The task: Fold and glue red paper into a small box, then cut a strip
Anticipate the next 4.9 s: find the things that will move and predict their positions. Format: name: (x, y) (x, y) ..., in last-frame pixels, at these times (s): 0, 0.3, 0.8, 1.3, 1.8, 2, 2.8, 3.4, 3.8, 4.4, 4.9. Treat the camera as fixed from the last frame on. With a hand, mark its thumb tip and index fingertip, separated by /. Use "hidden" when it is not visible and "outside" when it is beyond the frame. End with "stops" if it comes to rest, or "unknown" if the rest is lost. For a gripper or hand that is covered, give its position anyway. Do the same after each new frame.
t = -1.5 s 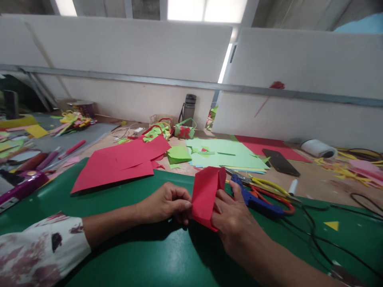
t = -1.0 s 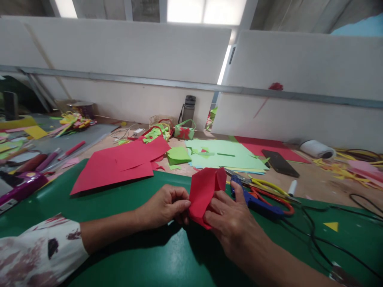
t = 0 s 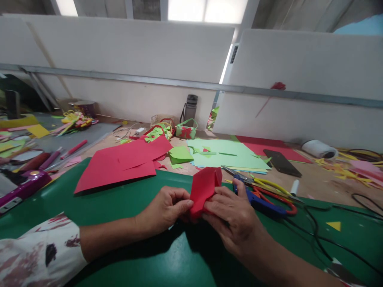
folded red paper box: (205, 193) (206, 192) (209, 188) (206, 185) (205, 180) (205, 180) (200, 182) (195, 183) (195, 187) stops
left hand: (197, 205)/(195, 213) (199, 203)/(197, 207) (196, 212)/(200, 206) (194, 207)/(196, 201) (193, 200)/(196, 200) (191, 196)/(193, 199) (192, 200)/(184, 177) (192, 194)/(182, 206) (188, 208)/(181, 219) (186, 213)/(178, 226) (183, 216)/(180, 223)
right hand: (204, 209)/(202, 217) (203, 208)/(202, 214) (207, 202)/(204, 210) (201, 198)/(201, 207) (197, 195)/(197, 203) (199, 194)/(197, 201) (202, 187)/(201, 196) (194, 202)/(194, 206) (203, 202)/(198, 214) (201, 204)/(198, 216) (199, 207)/(195, 216)

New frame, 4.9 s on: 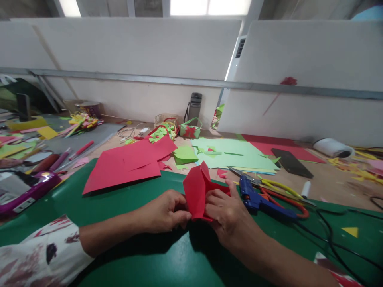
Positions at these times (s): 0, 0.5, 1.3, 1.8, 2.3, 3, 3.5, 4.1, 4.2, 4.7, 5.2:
folded red paper box: (200, 192) (204, 189) (206, 187) (204, 189) (203, 190) (206, 187) (209, 189) (213, 193) (212, 193) stops
left hand: (189, 220)/(187, 226) (188, 224)/(193, 223) (191, 210)/(195, 217) (200, 200)/(197, 217) (201, 211)/(199, 221) (194, 211)/(206, 206) (190, 202)/(195, 202) (193, 210)/(197, 210) (192, 209)/(198, 211) (191, 207)/(193, 213) (191, 207)/(198, 213)
right hand: (205, 210)/(201, 220) (202, 207)/(202, 216) (201, 203)/(203, 213) (205, 204)/(203, 214) (204, 208)/(203, 216) (202, 203)/(205, 214) (204, 206)/(209, 208) (216, 207)/(207, 214) (216, 209)/(205, 215) (216, 224)/(204, 220) (218, 210)/(212, 220)

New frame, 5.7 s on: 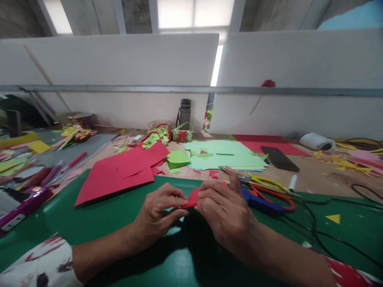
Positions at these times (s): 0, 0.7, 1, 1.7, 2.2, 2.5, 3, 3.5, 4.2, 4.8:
folded red paper box: (194, 198) (195, 200) (198, 198) (194, 174) (197, 180) (198, 183) (195, 180) (198, 181) (198, 183) (202, 181)
left hand: (188, 210)/(192, 206) (184, 210)/(190, 211) (187, 208)/(190, 208) (183, 190)/(185, 201) (185, 194)/(187, 208) (187, 195)/(185, 211) (182, 194)/(186, 205) (186, 196)/(185, 204) (187, 200)/(182, 210) (178, 184)/(175, 173)
right hand: (204, 203)/(201, 216) (201, 203)/(199, 216) (206, 205)/(200, 215) (225, 203)/(226, 178) (217, 191)/(218, 187) (218, 187)/(211, 188) (231, 180)/(221, 184) (232, 192)/(222, 187) (218, 191)/(221, 199) (220, 197)/(223, 198)

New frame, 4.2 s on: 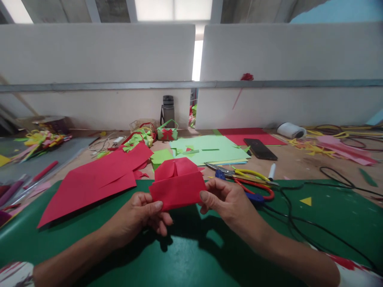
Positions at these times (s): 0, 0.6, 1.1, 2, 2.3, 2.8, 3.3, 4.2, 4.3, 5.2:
folded red paper box: (177, 184) (181, 182) (177, 193) (183, 193) (184, 194) (182, 189) stops
left hand: (166, 204)/(163, 215) (156, 188)/(155, 175) (181, 204)/(182, 208) (186, 218)/(184, 204) (185, 209)/(186, 221) (182, 206)/(182, 224) (184, 211)/(182, 227) (184, 215)/(181, 226) (185, 215)/(183, 224) (184, 213)/(187, 221)
right hand: (196, 191)/(201, 198) (199, 197)/(203, 198) (192, 217)/(196, 197) (198, 198)/(203, 210) (197, 200)/(200, 211) (194, 199)/(197, 208) (199, 207)/(191, 174) (195, 206)/(190, 212) (194, 206)/(189, 211) (197, 209)/(192, 215)

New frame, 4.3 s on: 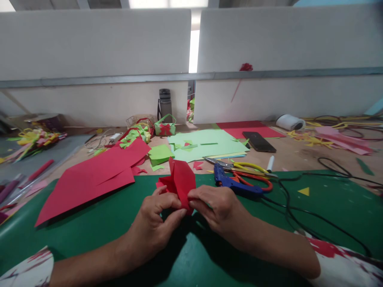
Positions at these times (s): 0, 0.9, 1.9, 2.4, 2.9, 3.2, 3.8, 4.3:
left hand: (184, 209)/(182, 218) (183, 207)/(186, 215) (187, 206)/(181, 221) (187, 207)/(183, 220) (187, 207)/(189, 214) (188, 208)/(194, 213) (188, 207)/(194, 212) (189, 202)/(193, 210)
right hand: (193, 200)/(187, 205) (196, 202)/(191, 208) (192, 205)/(186, 188) (193, 201)/(196, 212) (194, 203)/(203, 214) (194, 203)/(200, 214) (194, 207)/(196, 217) (191, 209)/(192, 219)

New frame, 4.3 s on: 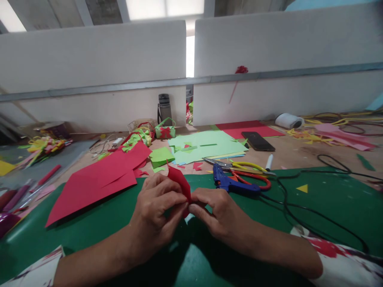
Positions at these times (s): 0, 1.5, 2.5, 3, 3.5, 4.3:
folded red paper box: (180, 183) (189, 199) (184, 186) (186, 191) (189, 204) (185, 187)
left hand: (187, 199)/(190, 207) (186, 192)/(194, 192) (176, 189)/(184, 199) (179, 195)/(190, 203) (175, 199)/(187, 208) (151, 169)/(155, 160)
right hand: (189, 206)/(190, 216) (204, 200)/(192, 200) (196, 194)/(197, 201) (197, 198)/(197, 209) (204, 199)/(200, 211) (205, 180)/(205, 186)

